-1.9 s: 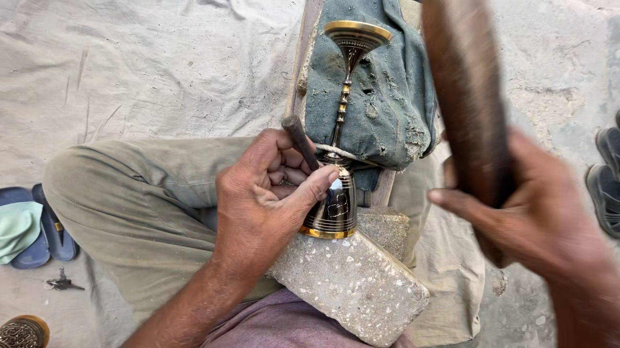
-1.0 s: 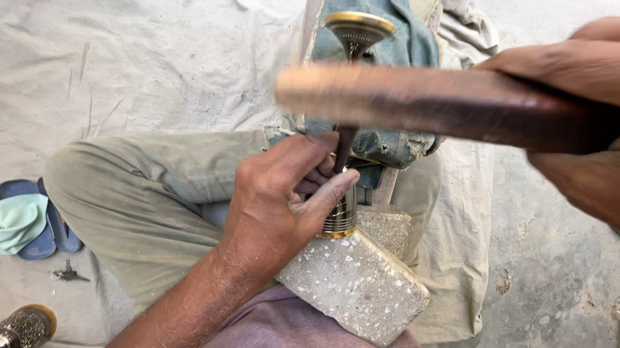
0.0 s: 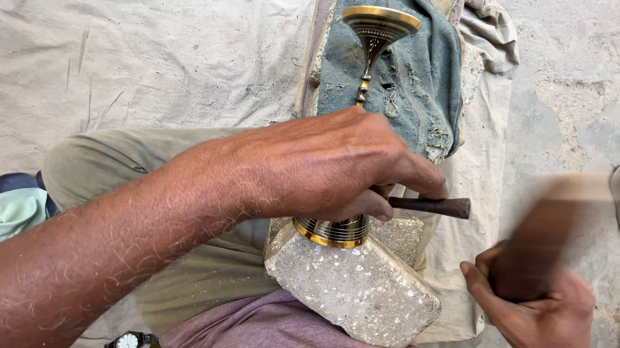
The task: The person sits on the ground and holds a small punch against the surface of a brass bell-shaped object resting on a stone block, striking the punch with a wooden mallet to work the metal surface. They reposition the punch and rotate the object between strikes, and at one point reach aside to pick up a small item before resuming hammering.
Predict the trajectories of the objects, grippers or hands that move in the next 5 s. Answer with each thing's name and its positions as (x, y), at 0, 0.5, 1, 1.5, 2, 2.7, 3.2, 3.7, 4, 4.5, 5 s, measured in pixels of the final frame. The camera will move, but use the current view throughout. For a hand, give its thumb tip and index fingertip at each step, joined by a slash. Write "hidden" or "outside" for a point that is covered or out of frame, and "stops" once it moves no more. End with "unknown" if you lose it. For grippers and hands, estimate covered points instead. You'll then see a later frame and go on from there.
wooden mallet: (541, 237) (553, 247) (545, 117) (425, 86) (485, 31) outside (435, 170) (440, 168) (439, 164) (437, 169) (437, 173)
small metal punch: (428, 205) (423, 211) (376, 149) (337, 146) (312, 159) (264, 167) hidden hidden hidden hidden (305, 147)
left hand: (388, 229)/(449, 197) (376, 233)/(414, 204) (363, 190)/(372, 139) (351, 182)/(335, 144) (340, 183)/(316, 165) (303, 198)/(273, 175) (404, 328)/(411, 306) (403, 322)/(419, 306) (391, 308)/(411, 297) (414, 314)/(438, 308) (317, 177)/(318, 147)
right hand: (465, 275)/(482, 269) (472, 254)/(483, 248) (504, 212)/(512, 151) (487, 132)/(451, 71) (487, 117)/(452, 79) (532, 135)/(586, 82) (400, 203)/(411, 187) (402, 198)/(410, 184) (402, 193)/(411, 178) (401, 196)/(410, 180) (404, 200)/(410, 183)

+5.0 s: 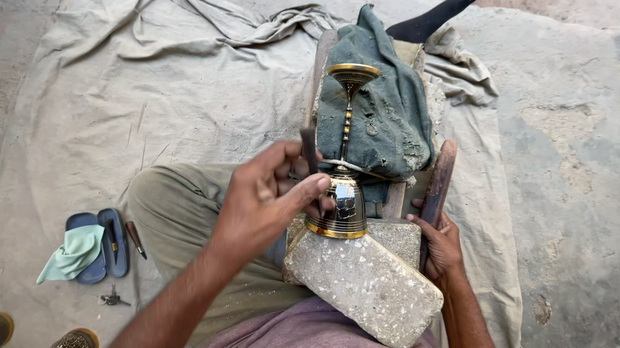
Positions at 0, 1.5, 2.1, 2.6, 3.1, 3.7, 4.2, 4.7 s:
wooden mallet: (437, 193) (535, 112) (529, 134) (493, 109) (390, 117) (448, 79) (539, 127) (393, 85)
small metal punch: (311, 162) (377, 159) (376, 156) (356, 155) (330, 168) (311, 178) (343, 161) (338, 158)
left hand: (321, 183)/(321, 164) (362, 191)/(378, 148) (364, 189)/(377, 146) (351, 189)/(354, 149) (340, 195)/(326, 162) (336, 201)/(315, 175) (365, 179)/(343, 162) (355, 177)/(338, 162)
right hand: (410, 220)/(414, 205) (494, 197)/(502, 168) (484, 202)/(490, 161) (505, 181)/(499, 148) (456, 130)/(421, 108) (440, 115)/(407, 77) (483, 120)/(504, 113) (453, 131)/(448, 85)

